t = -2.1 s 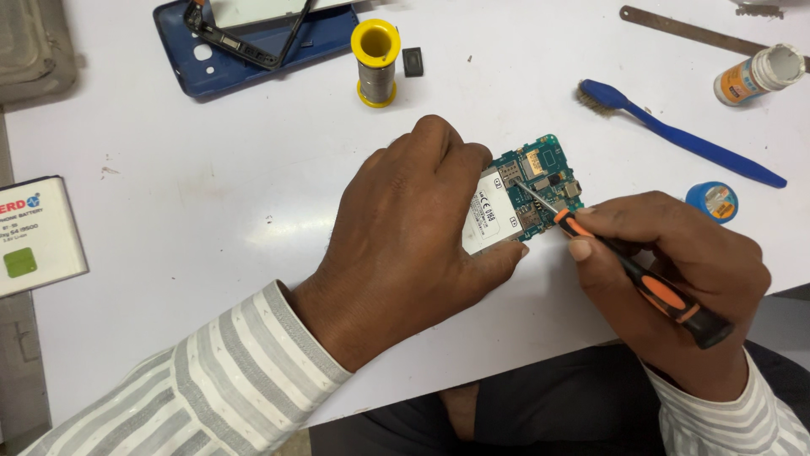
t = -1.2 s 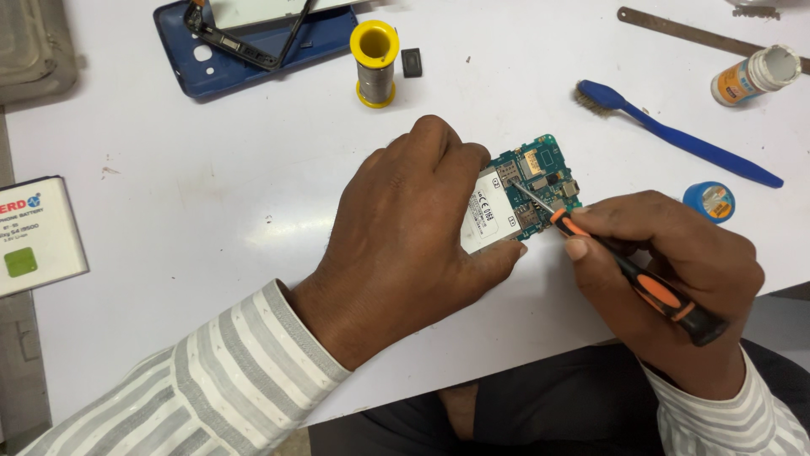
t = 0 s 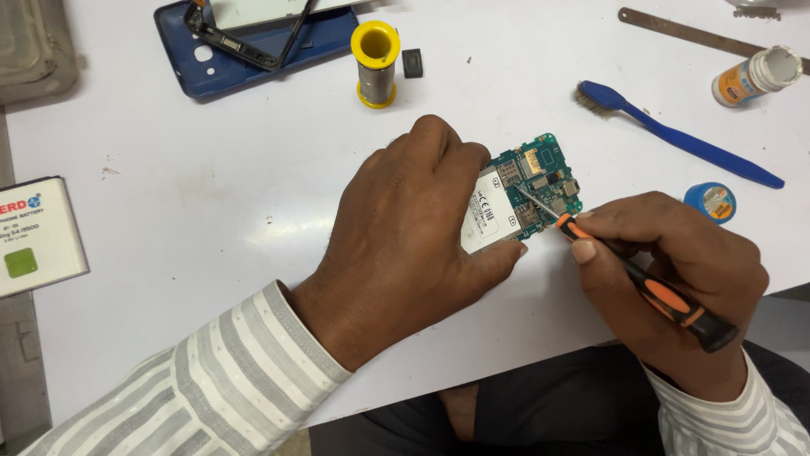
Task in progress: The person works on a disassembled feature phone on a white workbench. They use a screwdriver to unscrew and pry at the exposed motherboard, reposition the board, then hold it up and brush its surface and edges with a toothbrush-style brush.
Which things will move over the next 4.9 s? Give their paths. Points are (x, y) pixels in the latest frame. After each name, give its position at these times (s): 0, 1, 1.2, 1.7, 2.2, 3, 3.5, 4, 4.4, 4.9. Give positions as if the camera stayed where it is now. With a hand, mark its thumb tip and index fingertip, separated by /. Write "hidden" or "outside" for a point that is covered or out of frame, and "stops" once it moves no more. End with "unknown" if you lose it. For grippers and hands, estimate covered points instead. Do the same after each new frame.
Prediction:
green phone motherboard: (501, 203) (495, 188) (496, 187) (496, 187) (496, 188) (496, 188) (496, 186) (521, 165) (557, 200) (548, 206)
orange and black screwdriver: (629, 269) (666, 291) (671, 296) (668, 292) (666, 293) (652, 303) (681, 297) (700, 248) (659, 264) (651, 262)
left hand: (508, 255)/(475, 163) (500, 241)/(478, 144) (500, 241)/(477, 143) (502, 241)/(476, 143) (502, 242)/(476, 143) (502, 244)/(477, 144) (501, 234)/(477, 142) (493, 177)/(483, 153) (520, 216)/(507, 181) (518, 222)/(504, 187)
right hand: (577, 239)/(590, 220) (602, 242)/(608, 242) (602, 243)/(607, 246) (598, 241)/(606, 243) (598, 241)/(605, 241) (582, 257)/(593, 248) (617, 240)/(622, 240) (657, 209)/(653, 186) (600, 234)/(590, 223) (588, 242)/(579, 236)

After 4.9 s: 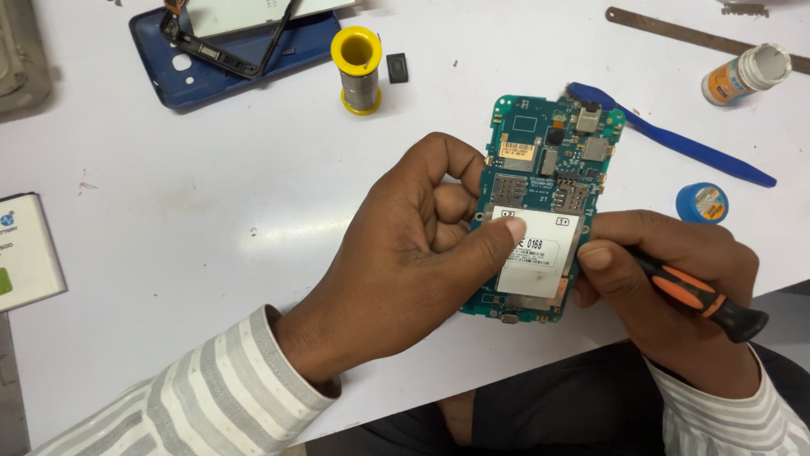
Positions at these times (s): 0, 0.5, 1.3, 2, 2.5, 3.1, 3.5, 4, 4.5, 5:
green phone motherboard: (542, 210) (544, 215) (485, 169) (492, 170) (496, 172) (497, 170) (495, 171) (537, 85) (509, 60) (526, 80)
orange and black screwdriver: (648, 263) (651, 271) (627, 278) (628, 278) (628, 279) (627, 274) (628, 265) (646, 90) (598, 9) (654, 44)
left hand: (511, 228)/(496, 192) (512, 235)/(500, 201) (462, 199)/(462, 146) (466, 203)/(471, 154) (471, 207)/(476, 161) (469, 205)/(474, 161) (471, 202)/(477, 161) (517, 105)/(513, 61) (491, 80)/(489, 37) (493, 107)/(501, 49)
right hand: (583, 245)/(574, 238) (588, 253)/(580, 243) (579, 269)/(576, 233) (583, 269)/(580, 235) (581, 266)/(577, 232) (574, 265)/(574, 232) (571, 253)/(565, 219) (605, 105)/(604, 67) outside (603, 21)/(580, 55)

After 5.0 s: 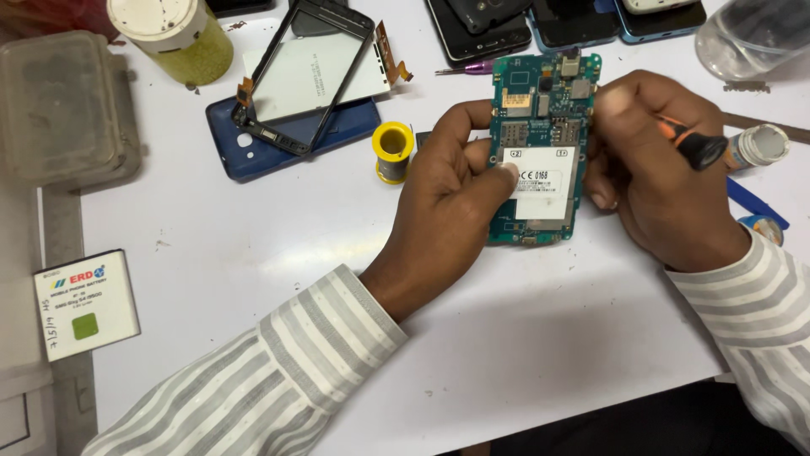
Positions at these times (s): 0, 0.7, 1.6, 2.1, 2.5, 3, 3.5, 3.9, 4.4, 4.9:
green phone motherboard: (540, 148) (566, 145) (571, 145) (573, 148) (566, 148) (565, 149) (560, 154) (557, 150) stops
orange and black screwdriver: (658, 123) (675, 111) (687, 112) (684, 113) (681, 114) (681, 116) (679, 91) (657, 63) (653, 67) (607, 77)
left hand: (511, 172)/(518, 120) (510, 155)/(535, 122) (516, 154)/(541, 130) (515, 154)/(538, 128) (510, 151)/(534, 127) (516, 153)/(533, 137) (513, 154)/(531, 156) (511, 151)/(526, 153) (506, 149)/(524, 154) (501, 148)/(521, 153)
right hand: (610, 102)/(590, 128) (632, 94)/(624, 132) (639, 93)/(631, 120) (634, 92)/(625, 131) (633, 98)/(622, 123) (629, 100)/(624, 129) (622, 93)/(633, 76) (615, 111)/(641, 34) (565, 121)/(594, 40) (717, 85)/(716, 73)

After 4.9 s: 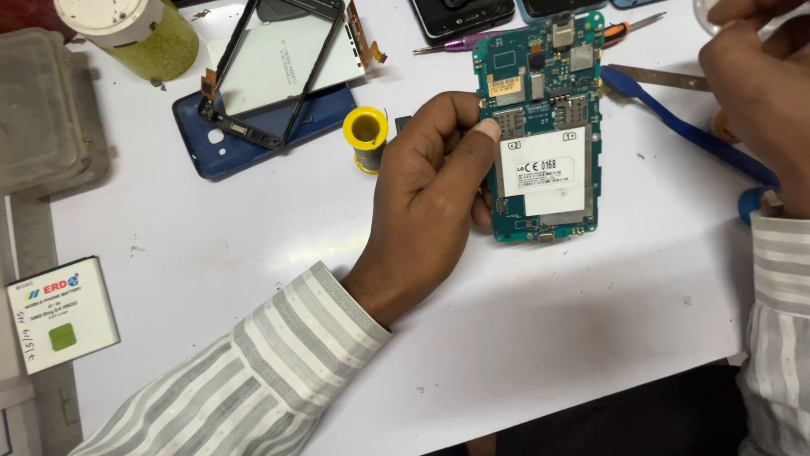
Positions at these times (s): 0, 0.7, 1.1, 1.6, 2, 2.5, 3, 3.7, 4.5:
green phone motherboard: (540, 129) (540, 123) (534, 133) (539, 148) (516, 148) stops
blue toothbrush: (697, 136) (718, 63) (706, 66) (692, 55) (683, 87) (682, 94) (689, 95) (710, 82) (676, 103)
left hand: (488, 128)/(509, 132) (491, 124)/(509, 130) (491, 127)/(506, 138) (497, 122)/(516, 144) (451, 88)/(559, 102) (456, 88)/(551, 100) (456, 89)/(555, 98) (461, 90)/(558, 104) (462, 89)/(554, 110)
right hand: (718, 49)/(717, 36) (700, 59)/(701, 29) (656, 70)/(672, 34) (627, 75)/(626, 46) (612, 91)/(624, 59) (613, 103)/(630, 76) (619, 100)/(641, 74) (633, 93)/(652, 69) (601, 107)/(612, 83)

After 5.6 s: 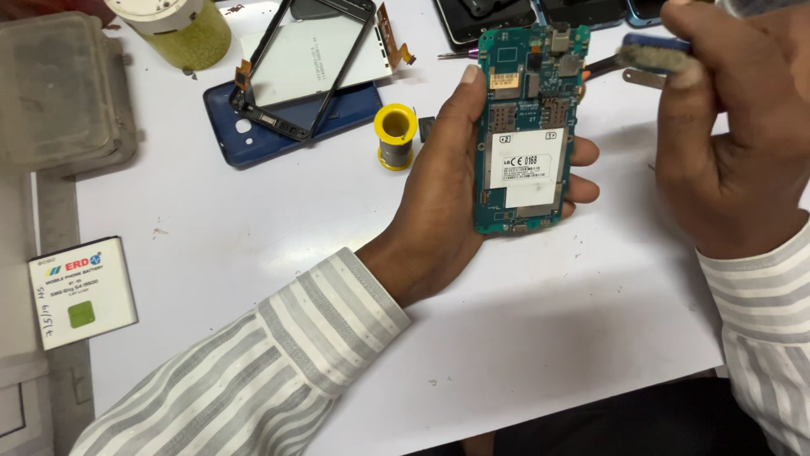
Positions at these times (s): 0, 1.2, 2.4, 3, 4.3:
green phone motherboard: (529, 130) (528, 133) (521, 124) (525, 124) (544, 114)
blue toothbrush: (728, 63) (659, 105) (634, 139) (631, 138) (700, 92)
left hand: (466, 77)/(573, 94) (471, 78)/(574, 113) (462, 75)/(556, 76) (467, 76)/(560, 76) (531, 126)/(560, 116)
right hand: (706, 86)/(687, 42) (591, 128)/(613, 109) (538, 191)/(562, 156) (534, 191)/(561, 163) (631, 104)/(653, 93)

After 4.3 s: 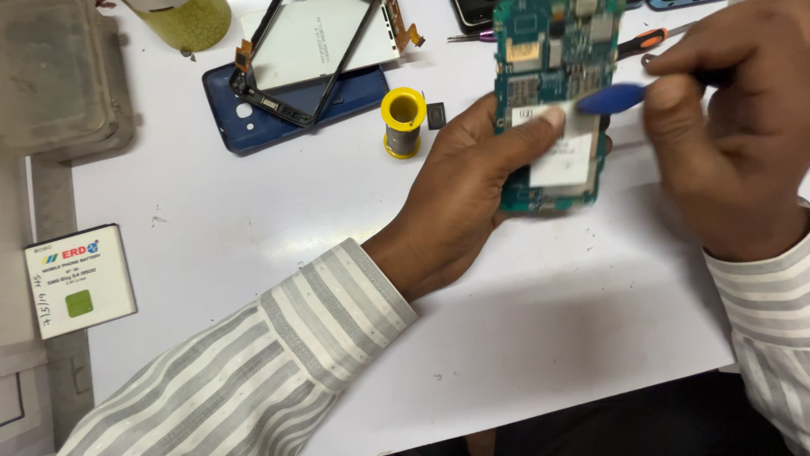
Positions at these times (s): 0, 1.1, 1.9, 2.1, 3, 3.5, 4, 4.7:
green phone motherboard: (557, 101) (513, 55) (509, 55) (511, 56) (516, 56) (510, 55) (508, 55) (514, 69)
blue toothbrush: (721, 79) (674, 88) (691, 83) (705, 80) (662, 96) (685, 82) (706, 76) (702, 80)
left hand: (544, 113)/(573, 103) (501, 79)/(547, 74) (499, 80)/(542, 75) (499, 80)/(540, 76) (498, 78)/(545, 74) (497, 78)/(543, 74) (494, 74)/(539, 76) (513, 94)/(530, 86)
right hand: (647, 91)/(671, 80) (593, 131)/(610, 110) (615, 126)/(636, 105) (633, 119)/(657, 105) (569, 145)/(596, 116) (607, 127)/(629, 103) (626, 117)/(651, 101) (624, 126)/(649, 95)

